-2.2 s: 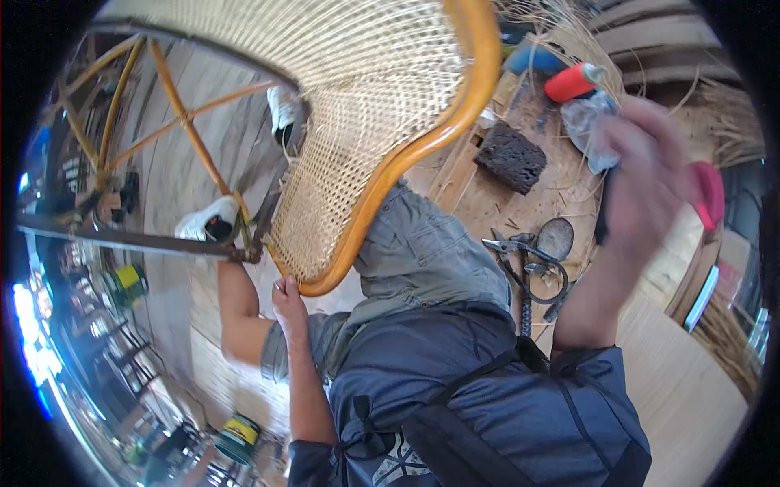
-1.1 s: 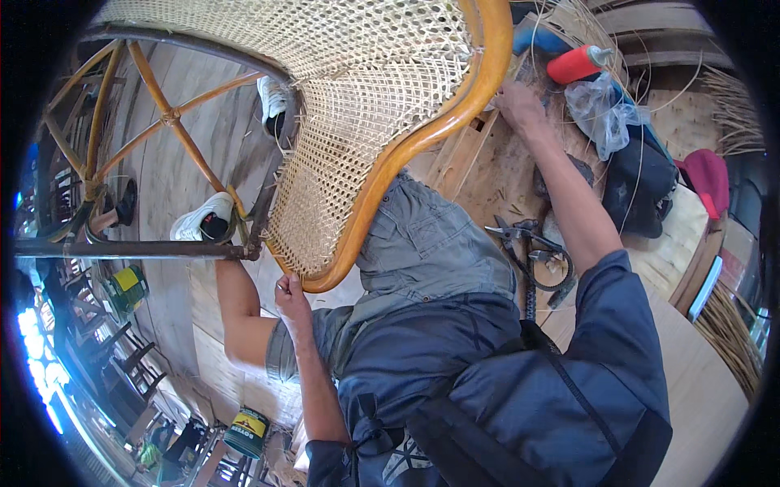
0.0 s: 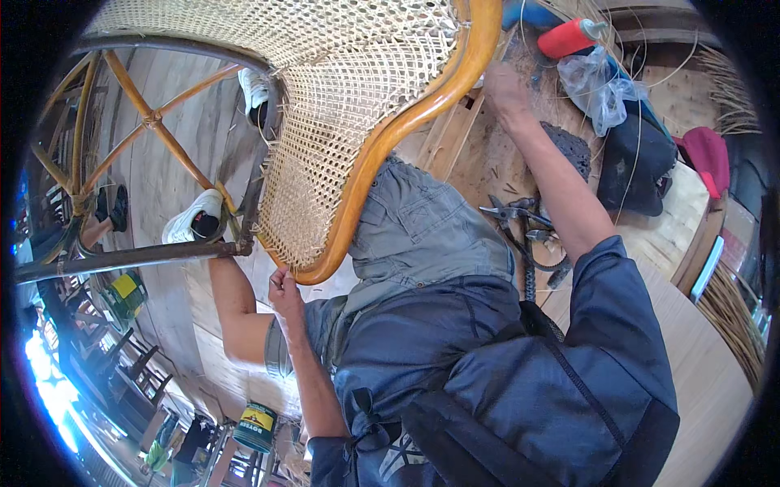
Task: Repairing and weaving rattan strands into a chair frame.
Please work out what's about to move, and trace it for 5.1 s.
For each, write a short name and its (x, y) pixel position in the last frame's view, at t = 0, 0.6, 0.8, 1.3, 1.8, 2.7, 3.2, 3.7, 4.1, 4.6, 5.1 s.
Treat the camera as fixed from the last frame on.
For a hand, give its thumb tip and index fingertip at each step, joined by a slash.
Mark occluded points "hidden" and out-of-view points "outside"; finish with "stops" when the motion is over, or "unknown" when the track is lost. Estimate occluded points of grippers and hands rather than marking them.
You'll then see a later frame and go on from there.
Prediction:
rattan chair with woven cane: (335, 112) (329, 113) (329, 117) (313, 119) (299, 131) (303, 111) (309, 118) (316, 120) (315, 117) (319, 114) (322, 117)
small metal knife: (277, 282) (276, 286) (276, 285) hidden hidden (272, 268) stops
left hand: (286, 275)/(287, 270) (286, 275)/(288, 271) (287, 275)/(288, 270) (279, 280)/(283, 274) (307, 295)/(313, 293) (282, 274)/(282, 264) (282, 275)/(286, 268) stops
right hand: (484, 74)/(483, 68) (483, 63)/(481, 53) (477, 67)/(474, 59) (501, 66)/(502, 63) (431, 191)/(429, 190) (316, 248)/(321, 244) (317, 247)/(321, 244) (315, 249)/(312, 246) (313, 251)/(315, 248) (312, 249)/(309, 245) (306, 257)/(306, 247)

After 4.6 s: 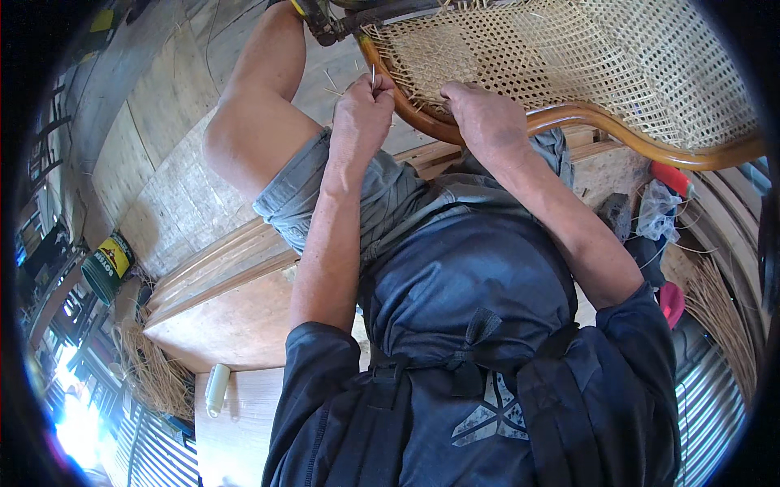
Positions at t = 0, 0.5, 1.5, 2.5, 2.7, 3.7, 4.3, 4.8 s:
rattan chair with woven cane: (570, 49) (568, 51) (533, 10) (545, 31) (555, 42) (559, 45) stops
small metal knife: (373, 77) (372, 79) hidden hidden hidden hidden hidden (439, 110)
left hand: (386, 91)/(388, 88) (387, 93)/(387, 91) (410, 97)/(409, 91) (378, 80)/(375, 77) (371, 78)/(365, 77) (339, 47)/(342, 60) (482, 105)/(477, 92) (410, 95)/(413, 90)
right hand: (458, 104)/(453, 98) (447, 104)/(448, 96) (462, 99)/(465, 96) (589, 141)/(587, 131) (624, 191)/(623, 186) (531, 269)/(532, 267) (477, 152)/(461, 134) (458, 104)/(459, 103)

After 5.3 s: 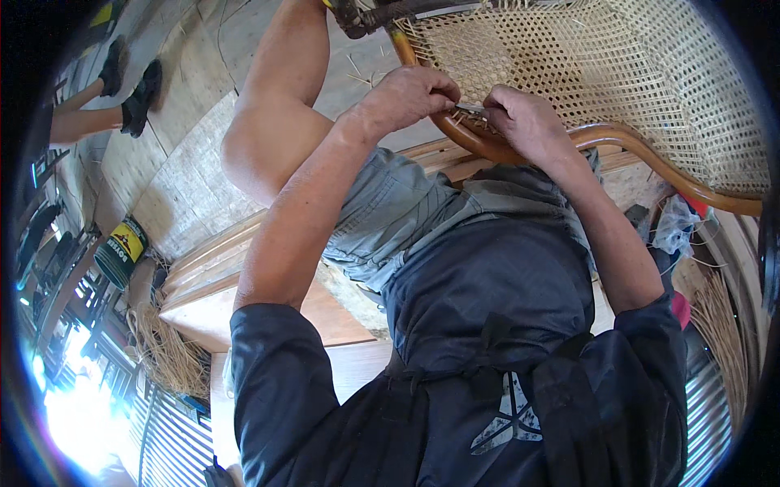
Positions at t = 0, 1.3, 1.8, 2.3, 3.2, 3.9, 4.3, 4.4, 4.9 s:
rattan chair with woven cane: (591, 55) (580, 64) (577, 68) (591, 53) (613, 44) (608, 43) (574, 65) (570, 71) (572, 55)
small metal knife: (473, 112) (498, 86) (490, 81) (527, 44) (488, 71) (480, 64) (647, 175) (641, 221) (582, 233)
left hand: (447, 104)/(450, 97) (446, 105)/(447, 97) (439, 108)/(441, 101) (432, 118)/(439, 99) (403, 95)/(450, 79) (395, 98)/(451, 84) (443, 99)/(436, 90) (436, 102)/(429, 89) (398, 80)/(405, 76)
right hand: (492, 111)/(492, 107) (516, 98)/(519, 93) (516, 95)/(520, 89) (530, 54)/(520, 54) (459, 79)/(476, 84) (445, 88)/(459, 88) (641, 170)/(638, 161) (637, 217)/(633, 216) (611, 257)/(609, 257)

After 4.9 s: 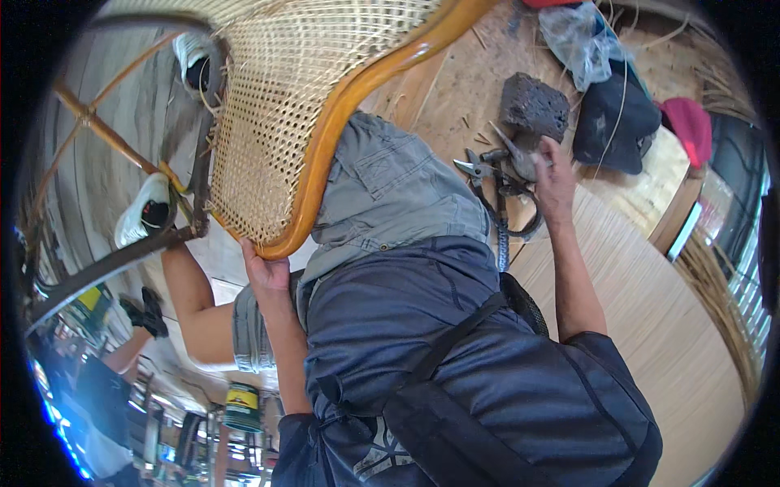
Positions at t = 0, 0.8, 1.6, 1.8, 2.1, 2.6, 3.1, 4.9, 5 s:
rattan chair with woven cane: (280, 79) (248, 38) (252, 33) (256, 35) (288, 73) (249, 79) (245, 97) (248, 111) (250, 110)
small metal knife: (512, 146) (493, 127) hidden hidden hidden hidden hidden hidden hidden
awl with pale handle: hidden hidden (528, 141) (494, 143) (414, 152) (219, 207) (233, 204) (225, 224) (228, 224)
left hand: (241, 236)/(249, 220) (219, 246)/(237, 219) (223, 245)/(240, 219) (225, 246)/(241, 218) (243, 231)/(251, 205) (257, 244)/(265, 204) stops
right hand: (540, 155)/(542, 153) (537, 198)/(536, 191) (543, 145)/(542, 141) (544, 147)/(545, 141) (623, 141)/(620, 135) (163, 144)/(178, 177) (177, 157)/(195, 181) (178, 193)/(201, 214) (177, 192)/(202, 213)

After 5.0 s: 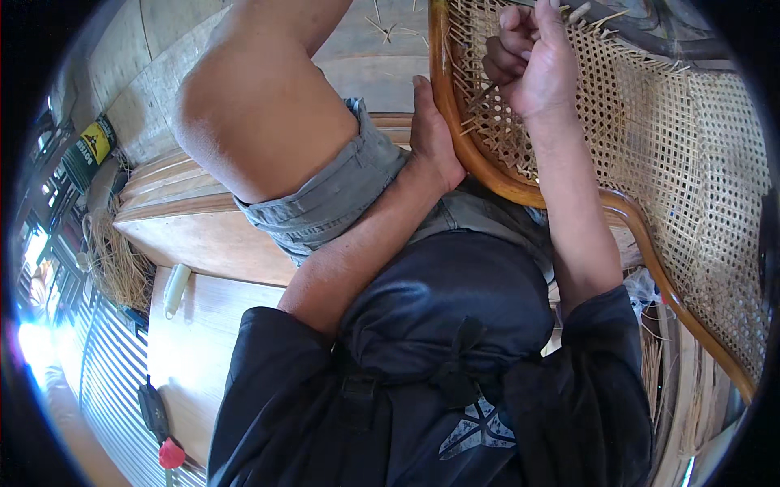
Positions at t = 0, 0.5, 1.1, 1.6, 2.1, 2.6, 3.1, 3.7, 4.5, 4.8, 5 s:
rattan chair with woven cane: (640, 128) (639, 126) (646, 126) (651, 125) (653, 136) (647, 118) (656, 105) (654, 106) (659, 97) (647, 100) (650, 107)
awl with pale handle: (506, 73) (517, 67) (470, 76) (502, 53) (504, 46) (474, 49) (518, 39) (506, 52) (473, 35) (495, 51) (504, 53)
left hand: (417, 77)/(468, 71) (417, 78)/(468, 72) (423, 76)/(467, 71) (428, 79)/(473, 85) (431, 83)/(467, 88) (427, 80)/(463, 92) (483, 105)/(471, 102) (483, 110)/(477, 101) (482, 113)/(471, 106) (478, 113)/(475, 99) (477, 113)/(475, 99)
right hand: outside/(520, 25) outside/(525, 25) (406, 68)/(417, 84) (467, 15)/(466, 40) (468, 20)/(476, 69) (417, 38)/(444, 87) outside outside/(524, 0) outside outside outside

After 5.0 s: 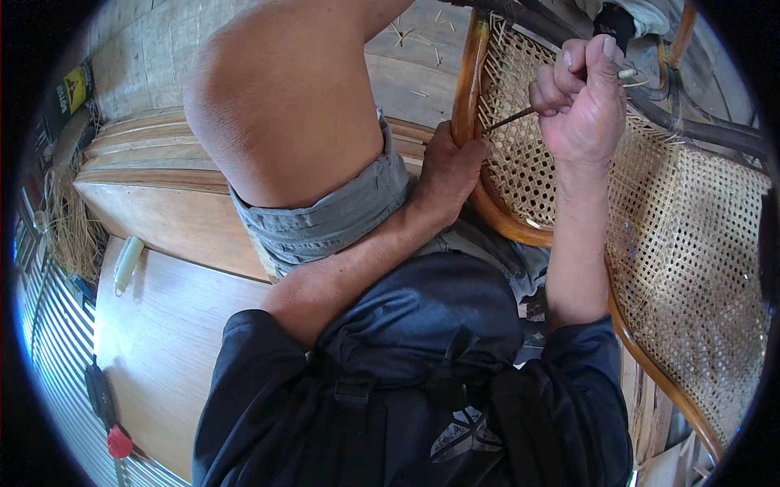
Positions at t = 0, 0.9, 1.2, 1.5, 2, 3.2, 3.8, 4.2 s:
rattan chair with woven cane: (646, 183) (641, 182) (646, 194) (648, 194) (646, 203) (668, 325) (623, 186) (613, 182)
awl with pale handle: (541, 108) (637, 145) (578, 169) (563, 163) (566, 162) (501, 197) (503, 197) (498, 193)
left hand: (483, 144)/(481, 128) (480, 126)/(482, 126) (483, 124)/(481, 121) (472, 123)/(481, 122) (467, 155)/(466, 127) outside (469, 138)/(471, 129) (477, 131)/(479, 121)
right hand: (611, 41)/(573, 64) (745, 139)/(707, 147) (676, 138)/(629, 147) (659, 124)/(609, 133) (669, 139)/(623, 148) (503, 237)/(505, 213) (514, 233)/(514, 217) (507, 229)/(504, 219)

